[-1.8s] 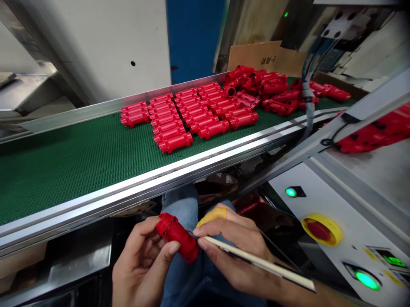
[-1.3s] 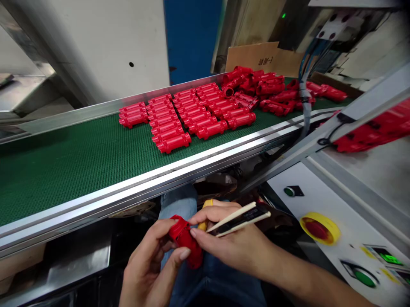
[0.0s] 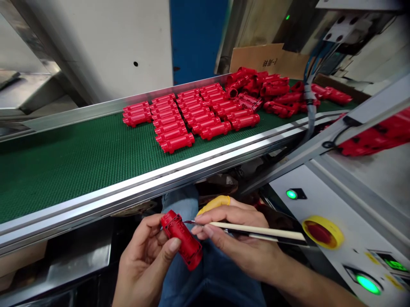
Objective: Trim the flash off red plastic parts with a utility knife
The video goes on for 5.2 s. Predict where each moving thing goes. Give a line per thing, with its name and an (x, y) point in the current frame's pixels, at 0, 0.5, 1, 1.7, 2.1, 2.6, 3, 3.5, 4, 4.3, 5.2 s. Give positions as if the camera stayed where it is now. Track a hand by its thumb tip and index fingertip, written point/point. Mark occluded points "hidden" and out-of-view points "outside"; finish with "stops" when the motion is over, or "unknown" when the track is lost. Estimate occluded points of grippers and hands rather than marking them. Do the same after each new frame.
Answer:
red plastic part: (182, 240) (182, 241) (181, 232) (173, 233) (177, 235) (175, 235) (174, 235) (172, 235) (173, 235) (180, 241) (178, 238)
utility knife with wooden handle: (249, 231) (248, 236) (247, 235) (264, 255) (239, 275) (228, 278) (223, 278) (228, 278) (218, 279) (253, 268) (261, 269)
left hand: (182, 233)/(172, 222) (182, 235)/(173, 223) (188, 236)/(176, 223) (168, 227)/(159, 221) (181, 239)/(173, 234) (180, 241)/(174, 237) (180, 240)/(171, 234) (180, 240)/(174, 236) (180, 243)/(173, 236) (177, 240)/(170, 233) (175, 238)/(168, 229)
right hand: (202, 229)/(193, 223) (203, 229)/(194, 226) (202, 226)/(193, 227) (212, 245)/(205, 244) (202, 256)/(187, 244) (201, 255)/(186, 243) (200, 256)/(187, 244) (200, 256)/(185, 246) (193, 262)/(183, 248) (205, 255)/(194, 236) (206, 247)/(194, 238)

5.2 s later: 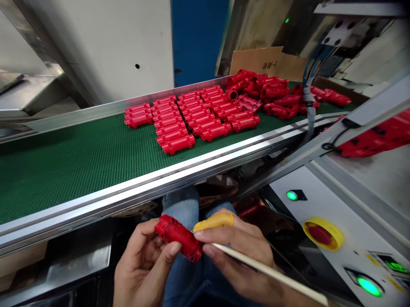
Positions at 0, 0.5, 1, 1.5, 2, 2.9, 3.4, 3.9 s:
red plastic part: (179, 238) (177, 238) (177, 237) (179, 240) (177, 239) (178, 238) (202, 228) (229, 216)
utility knife with wooden handle: (261, 269) (249, 275) (269, 268) (257, 256) (261, 240) (278, 248) (289, 250) (268, 218)
left hand: (176, 238)/(170, 230) (183, 239)/(171, 230) (178, 238)/(166, 230) (182, 237)/(172, 228) (179, 235)/(169, 226) (175, 231)/(168, 219) unknown
right hand: (207, 247)/(195, 238) (206, 248)/(193, 240) (210, 246)/(200, 242) (205, 243)/(195, 238) (209, 243)/(201, 240) (218, 262)/(212, 265) (228, 220)/(221, 213) (237, 223)/(238, 230)

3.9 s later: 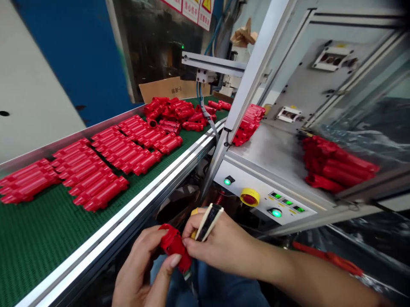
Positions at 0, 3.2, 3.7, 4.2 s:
red plastic part: (175, 247) hidden hidden (212, 172)
utility knife with wooden handle: (208, 223) hidden hidden (267, 128)
red plastic part: hidden (271, 90) (280, 106) (288, 111)
right hand: (189, 244)/(190, 251) (269, 100)/(272, 96) (273, 113)/(277, 108) (256, 132)/(260, 135)

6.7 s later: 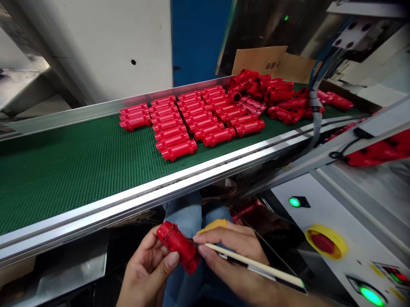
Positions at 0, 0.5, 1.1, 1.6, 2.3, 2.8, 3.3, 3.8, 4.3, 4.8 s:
red plastic part: (179, 246) (178, 245) (177, 246) (176, 247) (174, 249) (174, 251) (172, 249) (179, 253) (187, 249) (188, 255)
utility knife with wooden handle: (249, 263) (229, 280) (225, 284) (239, 287) (232, 289) (231, 290) (217, 290) (272, 257) (254, 286) (250, 291)
left hand: (181, 248)/(174, 228) (184, 247)/(176, 229) (187, 250)/(175, 231) (184, 254)/(168, 234) (181, 255)/(167, 234) (185, 257)/(171, 235) (179, 254)/(168, 236) (178, 250)/(172, 225) (183, 254)/(178, 236) (187, 256)/(181, 243)
right hand: (200, 251)/(192, 244) (207, 262)/(194, 254) (208, 263)/(194, 256) (211, 267)/(199, 261) (208, 270)/(195, 264) (208, 268)/(193, 264) (198, 276)/(190, 265) (227, 251)/(218, 226) (210, 276)/(195, 247) (203, 278)/(194, 262)

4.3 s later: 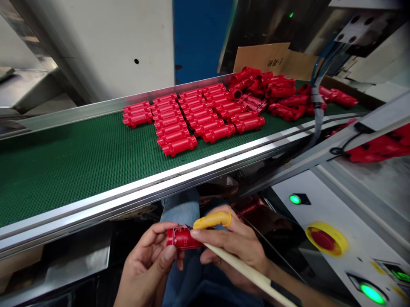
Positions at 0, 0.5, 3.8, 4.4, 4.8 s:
red plastic part: (184, 239) (185, 244) hidden (161, 251) (167, 260)
utility knife with wooden handle: (247, 272) (243, 277) (236, 224) (263, 242) (246, 232)
right hand: (205, 263)/(191, 235) (198, 264)/(190, 249) (192, 241)/(199, 247) (209, 244)/(206, 245) (197, 255)/(195, 253)

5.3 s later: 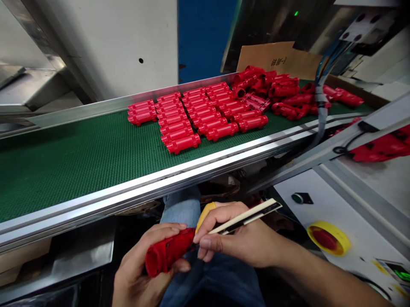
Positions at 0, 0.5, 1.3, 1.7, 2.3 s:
red plastic part: (170, 251) (166, 246) (182, 253) (164, 248) (170, 238)
utility knife with wooden handle: (241, 220) (281, 223) (221, 226) (247, 222) (239, 210)
left hand: (187, 256)/(179, 235) (188, 248)/(172, 232) (172, 255)/(181, 238) (182, 245)/(167, 232) (183, 241)/(168, 227)
right hand: (195, 252)/(197, 250) (212, 228)/(208, 233) (199, 234)/(197, 238) (207, 218)/(205, 230) (194, 219)/(189, 221)

